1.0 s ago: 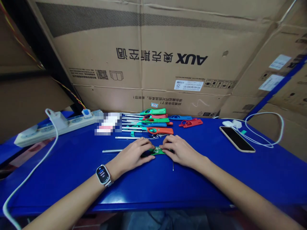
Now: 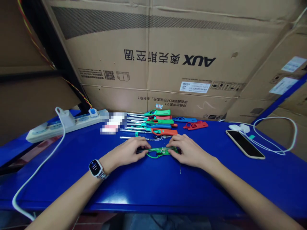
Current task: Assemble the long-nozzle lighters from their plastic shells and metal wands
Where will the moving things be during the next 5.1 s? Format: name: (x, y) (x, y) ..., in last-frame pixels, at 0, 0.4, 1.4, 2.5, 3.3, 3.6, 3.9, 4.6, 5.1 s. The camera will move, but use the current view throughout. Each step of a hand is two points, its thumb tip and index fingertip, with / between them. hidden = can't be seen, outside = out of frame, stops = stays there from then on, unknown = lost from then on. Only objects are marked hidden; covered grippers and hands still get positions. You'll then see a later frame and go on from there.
green long-nozzle lighter body with metal wand: (160, 152) (156, 152) (155, 153) (153, 152) (154, 153) stops
left hand: (148, 151)/(151, 150) (151, 150)/(152, 152) (151, 147)/(150, 150) (149, 149)/(149, 152) (147, 151)/(149, 153) (147, 152)/(148, 155) (146, 152)/(146, 157) (146, 150)/(146, 154) (148, 150)/(148, 154)
right hand: (169, 150)/(166, 149) (159, 149)/(157, 150) (156, 149)/(156, 150) (155, 149)/(155, 150) (158, 149)/(156, 151) (158, 150)/(156, 151) (156, 150)/(156, 152) stops

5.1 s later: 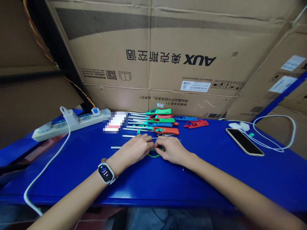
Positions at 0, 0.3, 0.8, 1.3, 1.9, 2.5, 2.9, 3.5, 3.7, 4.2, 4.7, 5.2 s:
green long-nozzle lighter body with metal wand: (154, 152) (153, 152) (153, 152) (154, 153) (154, 153) (159, 149) (159, 148) (162, 150) (161, 150) stops
left hand: (150, 148)/(150, 151) (146, 150)/(147, 154) (146, 149)/(148, 152) (146, 149)/(149, 152) (144, 156)/(148, 157) (152, 146)/(156, 147) (151, 146)/(153, 148) (152, 145)/(153, 149) (152, 145)/(153, 149) (152, 148)/(158, 149) (150, 146)/(155, 147) (149, 146)/(154, 147)
right hand: (157, 149)/(156, 150) (158, 150)/(155, 151) (157, 150)/(155, 151) (156, 150)/(154, 151) (156, 150)/(156, 151) (163, 145)/(161, 147) (163, 145)/(161, 147) (162, 146)/(161, 147) (163, 146)/(161, 147) (165, 145)/(165, 147) stops

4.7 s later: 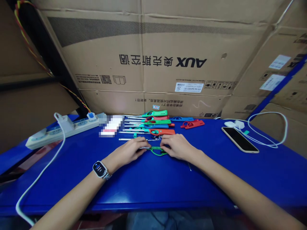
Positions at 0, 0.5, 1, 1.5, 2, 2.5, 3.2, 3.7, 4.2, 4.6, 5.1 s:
small teal trigger piece: hidden hidden hidden hidden hidden hidden (142, 132) (155, 146) (153, 148) stops
left hand: (147, 148)/(152, 149) (146, 149)/(151, 150) (147, 152)/(149, 153) (146, 148)/(146, 150) (129, 135)/(130, 138) (131, 136)/(133, 139) (140, 135)/(146, 130) (150, 144)/(155, 144) (149, 147)/(151, 149) (150, 147)/(151, 149) (152, 148)/(153, 150)
right hand: (163, 147)/(162, 148) (163, 147)/(163, 149) (163, 147)/(163, 148) (159, 142)/(158, 144) (146, 133)/(146, 135) (142, 126)/(139, 127) (143, 131)/(144, 133) (158, 139)/(156, 138) (163, 149)/(161, 149) stops

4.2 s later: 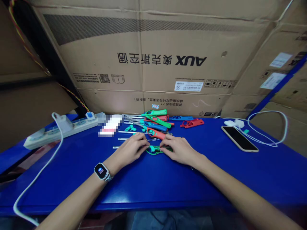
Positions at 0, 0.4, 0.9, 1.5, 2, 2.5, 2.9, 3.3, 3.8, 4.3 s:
left hand: (148, 146)/(150, 148) (149, 146)/(150, 148) (151, 147)/(153, 150) (151, 148)/(151, 149) (150, 154)/(150, 156) (152, 152)/(150, 156) (152, 153)/(151, 156) (148, 151)/(147, 155) (155, 155)/(156, 146) (155, 155)/(154, 148)
right hand: (162, 149)/(160, 149) (162, 148)/(161, 149) (162, 148)/(160, 149) (159, 149)/(160, 149) (156, 150)/(156, 148) (156, 149)/(157, 152) (157, 148)/(156, 149) (154, 151)/(154, 152) (164, 151)/(161, 148) (164, 151)/(161, 147)

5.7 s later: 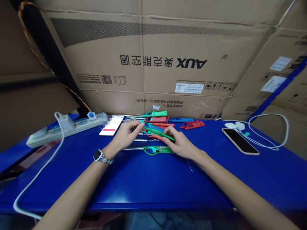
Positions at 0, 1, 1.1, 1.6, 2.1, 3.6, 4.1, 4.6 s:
green plastic cover shell: (160, 134) (155, 149) (155, 149) (155, 149) (156, 149) (156, 150) (158, 150) (160, 147)
left hand: (144, 124)/(142, 133) (147, 146)/(146, 146) (146, 152)/(147, 148) (154, 157)/(150, 148) (154, 157)/(151, 147) (156, 156)/(151, 151) (155, 151)/(155, 151) (154, 148)/(154, 146)
right hand: (163, 138)/(164, 136) (156, 154)/(155, 148) (156, 154)/(154, 148) (157, 154)/(154, 148) (159, 152)/(155, 148) (158, 154)/(156, 149) (161, 157)/(162, 152) (160, 153)/(168, 153)

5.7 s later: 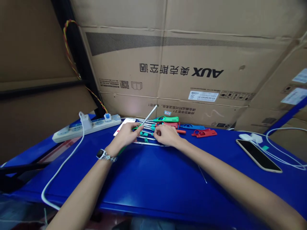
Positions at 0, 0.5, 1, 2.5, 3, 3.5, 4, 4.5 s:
green long-nozzle lighter body with metal wand: (132, 134) (132, 131) (151, 140) (150, 149) (153, 146) (158, 149) (160, 145) (163, 144)
green plastic cover shell: (129, 138) (130, 132) (149, 140) (145, 149) (148, 146) (155, 148) (157, 146) (160, 144)
small teal nozzle collar: hidden hidden (185, 135) (163, 149) (166, 145) (167, 149) (169, 144) (173, 144)
left hand: (145, 126)/(141, 133) (141, 130)/(138, 136) (158, 141)/(160, 140) (159, 150)/(165, 135) (163, 148)/(167, 136) (151, 150)/(150, 149) (160, 151)/(158, 144) (162, 148)/(163, 143)
right hand: (155, 133)/(156, 137) (146, 135)/(147, 135) (187, 135)/(184, 133) (165, 151)/(167, 153) (167, 150)/(166, 146) (169, 151)/(170, 151) (171, 145)/(170, 145) (174, 145)/(173, 145)

